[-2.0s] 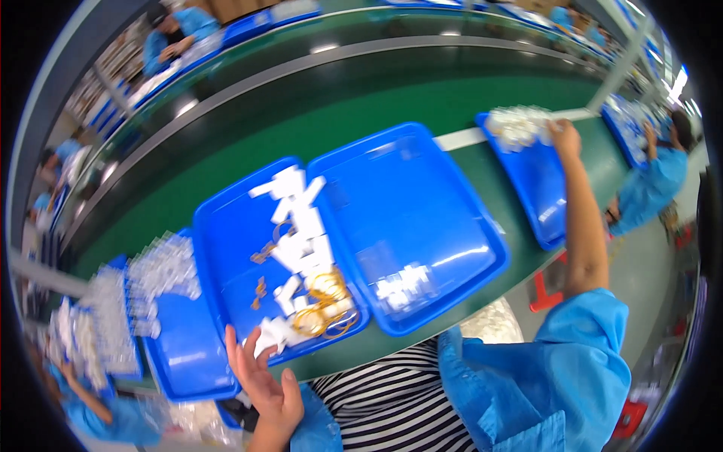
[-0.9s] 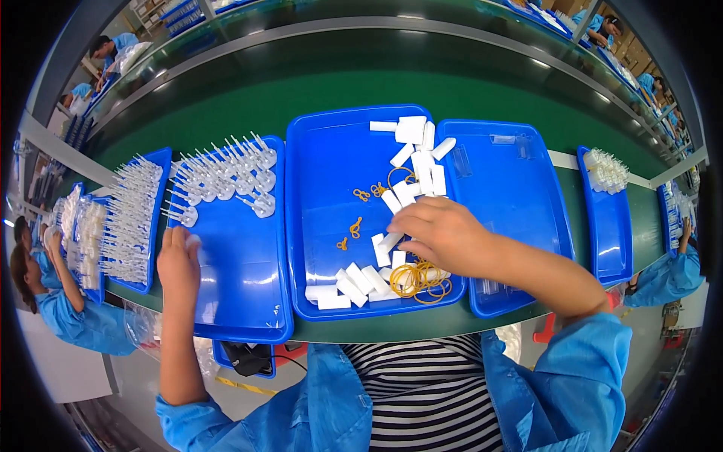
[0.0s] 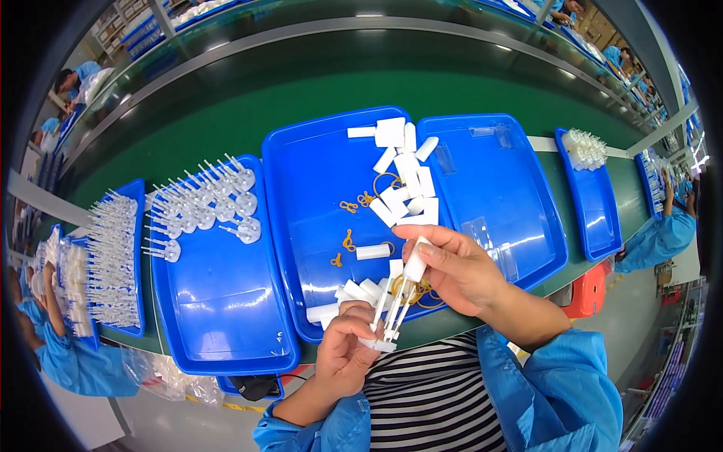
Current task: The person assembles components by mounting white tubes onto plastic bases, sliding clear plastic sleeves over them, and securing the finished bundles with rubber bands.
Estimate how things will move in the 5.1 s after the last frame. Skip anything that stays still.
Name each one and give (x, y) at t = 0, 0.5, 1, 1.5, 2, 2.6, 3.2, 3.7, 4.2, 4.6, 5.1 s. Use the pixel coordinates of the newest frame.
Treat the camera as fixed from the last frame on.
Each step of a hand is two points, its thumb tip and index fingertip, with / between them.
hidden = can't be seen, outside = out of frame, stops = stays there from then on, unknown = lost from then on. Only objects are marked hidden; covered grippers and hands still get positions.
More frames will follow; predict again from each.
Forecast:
white plastic base with pins: (378, 342) (394, 336) (400, 332) (385, 341) (348, 350) (376, 344) (406, 343) (400, 350) (372, 360) (360, 353) (396, 349)
white tube: (418, 259) (421, 283) (418, 315) (406, 327) (361, 322) (387, 317) (410, 322) (422, 343) (387, 328) (377, 324) (404, 324)
white tube: (373, 252) (373, 252) (373, 252) (373, 252) (369, 253) (386, 275) (415, 290) (406, 338) (369, 330) (370, 320) (400, 319)
white tube: (382, 211) (382, 211) (382, 211) (382, 211) (382, 211) (382, 211) (382, 211) (382, 211) (379, 210) (369, 241) (398, 283)
left hand: (383, 349)/(370, 336) (388, 338)/(376, 326) (391, 336)/(382, 320) (378, 345)/(371, 327) (355, 352)/(343, 342) (377, 345)/(374, 334) (395, 348)/(401, 341) (396, 352)/(383, 333) (383, 362)/(368, 347) (366, 349)/(360, 338) (387, 348)/(388, 334)
right hand: (425, 247)/(397, 231) (428, 269)/(410, 255) (428, 309)/(423, 300) (415, 318)/(408, 303) (384, 252)/(371, 245) (399, 275)/(386, 267) (423, 284)/(414, 273) (419, 336)/(415, 326) (389, 231)/(387, 213) (381, 244)/(368, 236) (412, 279)/(400, 270)

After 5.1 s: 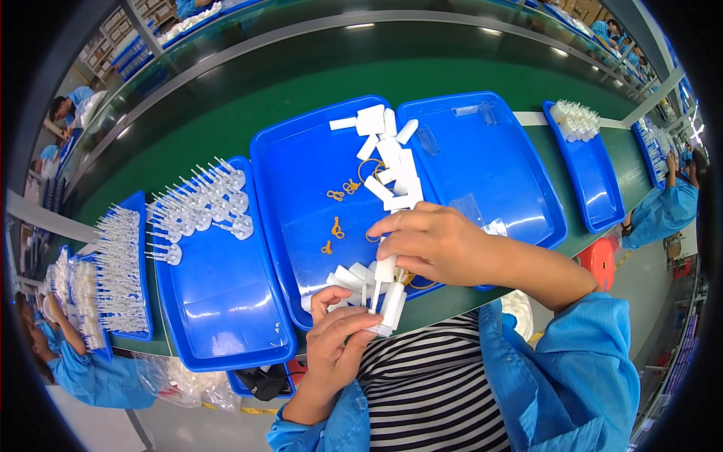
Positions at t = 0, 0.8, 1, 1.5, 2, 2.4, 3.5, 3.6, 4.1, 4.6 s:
white plastic base with pins: (378, 329) (395, 338) (387, 343) (354, 338) (361, 331) (383, 334) (393, 339) (393, 342) (361, 345) (368, 336)
white tube: (394, 307) (413, 323) (402, 320) (372, 312) (375, 308) (398, 312) hidden hidden (383, 320) hidden
white tube: (390, 303) (373, 308) (369, 309) (358, 312) (367, 306) (394, 309) hidden hidden (366, 319) hidden
white tube: (386, 267) (410, 300) (399, 322) (348, 314) hidden hidden hidden hidden (358, 318) (377, 310)
white tube: (378, 189) (378, 189) (378, 189) (373, 187) (367, 233) (390, 253) (393, 301) (391, 304) hidden hidden
white tube: hidden hidden hidden hidden hidden (385, 204) (385, 204) (385, 204) (383, 209) (365, 236)
left hand: (380, 333)/(379, 319) (395, 352)/(402, 341) (390, 349)/(385, 335) (366, 344)/(348, 328) (364, 334)/(357, 324) (385, 339)/(384, 327) (398, 343)/(383, 321) (397, 346)/(383, 327) (371, 348)/(353, 335) (374, 338)/(365, 327)
right hand: (400, 262)/(385, 252) (422, 295)/(413, 285) (410, 314)/(404, 306) (381, 192)/(384, 178) (381, 235)/(372, 228) (402, 259)/(392, 251) (398, 324)/(392, 321) (396, 331)/(389, 328) (397, 202)/(385, 200) (380, 234)/(377, 225)

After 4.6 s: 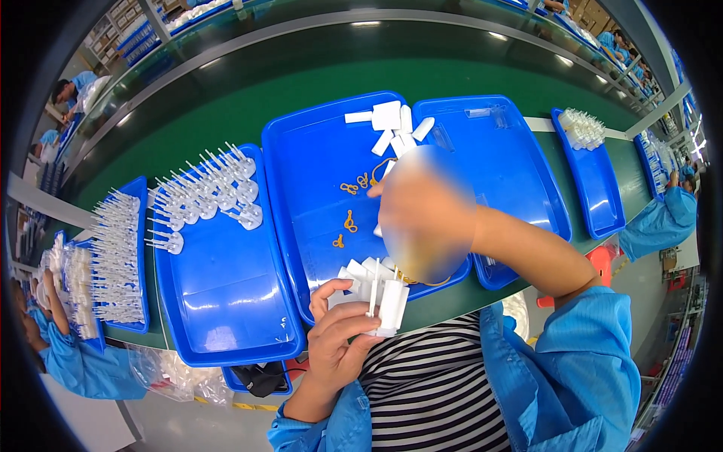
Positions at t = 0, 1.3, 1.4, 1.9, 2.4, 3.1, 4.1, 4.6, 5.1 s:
white plastic base with pins: (381, 331) (407, 332) (402, 331) (395, 309) (394, 320) (417, 244) (425, 249) stops
white tube: (380, 229) (414, 303) (413, 301) hidden hidden hidden hidden hidden hidden
clear plastic sleeve: (478, 113) (478, 113) (478, 113) (478, 113) (478, 113) (471, 114) (510, 224) (522, 216) (501, 222)
left hand: (387, 334)/(378, 322) (414, 336)/(395, 313) (411, 334)/(394, 308) (387, 314)/(394, 275) (421, 321)/(416, 298) (443, 243)/(431, 222) (444, 256)/(445, 233) (451, 253)/(445, 233) (456, 255)/(452, 235)
right hand: (394, 229)/(392, 219) (427, 303)/(423, 294) (424, 298)/(421, 290) (435, 295)/(428, 273) (428, 318)/(436, 311) (468, 117)/(466, 109) (490, 242)/(489, 226) (501, 223)/(504, 216) (488, 235)/(486, 208)

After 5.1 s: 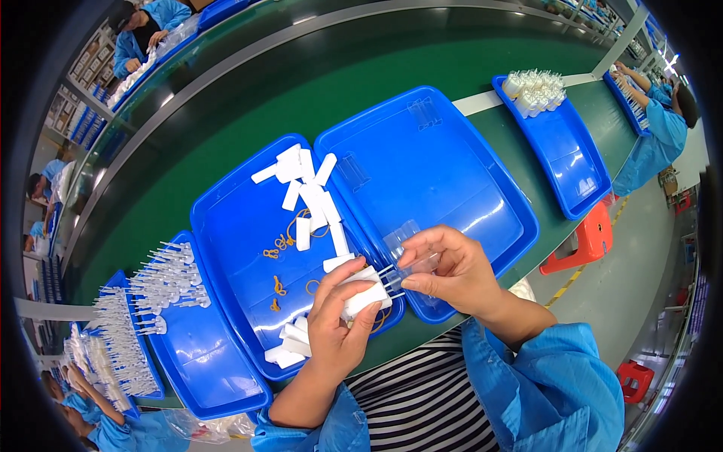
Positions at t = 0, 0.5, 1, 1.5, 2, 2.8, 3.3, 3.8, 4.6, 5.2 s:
clear plastic sleeve: (416, 268) (414, 260) (399, 272) (397, 277) (394, 278) (369, 301) (371, 319) hidden hidden hidden
clear plastic sleeve: hidden hidden hidden hidden hidden hidden hidden hidden (381, 173) (412, 257)
left hand: (381, 303)/(370, 285) (372, 299)/(363, 285) (375, 297)/(366, 281) (367, 297)/(361, 284) (363, 296)/(359, 283) (378, 305)/(353, 270) (371, 322)/(337, 270) (369, 302)/(357, 276) (362, 295)/(352, 275) (376, 302)/(370, 283)
right hand: (409, 279)/(403, 248) (416, 269)/(408, 237) (400, 281)/(397, 258) (396, 288)/(391, 264) (394, 284)/(390, 265) (392, 298)/(389, 276) (392, 316)/(393, 300) (383, 308)/(382, 300) (394, 177)/(385, 165) (411, 271)/(404, 237)

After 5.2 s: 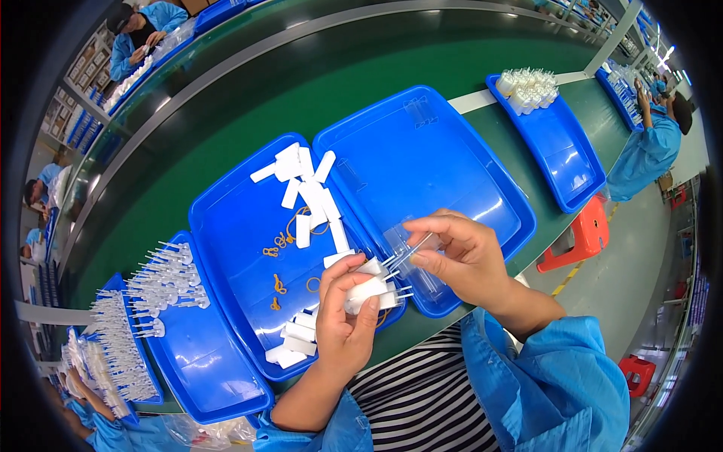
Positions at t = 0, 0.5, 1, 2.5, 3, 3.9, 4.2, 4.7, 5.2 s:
clear plastic sleeve: (413, 249) (403, 257) (390, 278) (377, 301) (390, 304) (395, 302) hidden hidden hidden
left hand: (378, 296)/(372, 278) (378, 293)/(373, 277) (370, 289)/(364, 280) (382, 316)/(357, 272) (377, 300)/(365, 269) (386, 299)/(379, 271) (390, 302)/(379, 273) (391, 300)/(383, 281) (383, 299)/(375, 281)
right hand: (413, 263)/(405, 229) (409, 260)/(394, 233) (404, 268)/(404, 254) (387, 306)/(394, 281) (409, 299)/(400, 288) (412, 299)/(405, 289) (402, 301)/(397, 280) (417, 252)/(419, 238) (424, 218)/(411, 198)

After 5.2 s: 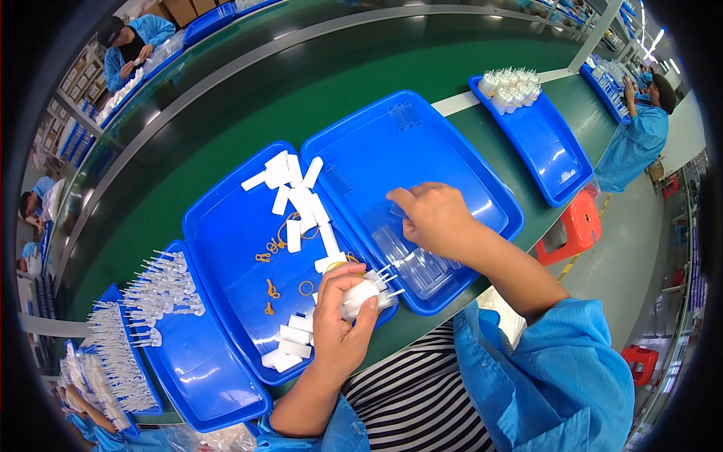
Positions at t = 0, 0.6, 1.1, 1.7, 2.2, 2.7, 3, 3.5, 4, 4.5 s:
white plastic base with pins: (349, 303) (352, 298) (350, 298) (342, 297) (344, 297) (348, 304) (348, 307) (364, 307) (357, 307) (352, 302)
clear plastic sleeve: (399, 210) (402, 258) (396, 268) (379, 281) (378, 281) (371, 303) (372, 310) (392, 314) hidden hidden
left hand: (373, 299)/(365, 282) (379, 297)/(367, 282) (378, 298)/(365, 283) (363, 291)/(355, 284) (360, 290)/(356, 284) (379, 321)/(344, 270) (388, 330)/(334, 272) (385, 310)/(378, 279) (382, 304)/(368, 281) (377, 297)/(367, 283)
right hand: (411, 220)/(397, 200) (404, 264)/(389, 233) (399, 269)/(381, 243) (393, 271)/(382, 251) (392, 276)/(395, 257) (391, 299)/(391, 281) (386, 316)/(386, 298) (403, 318)/(401, 307) (406, 264)/(402, 249) (406, 239)/(390, 218)

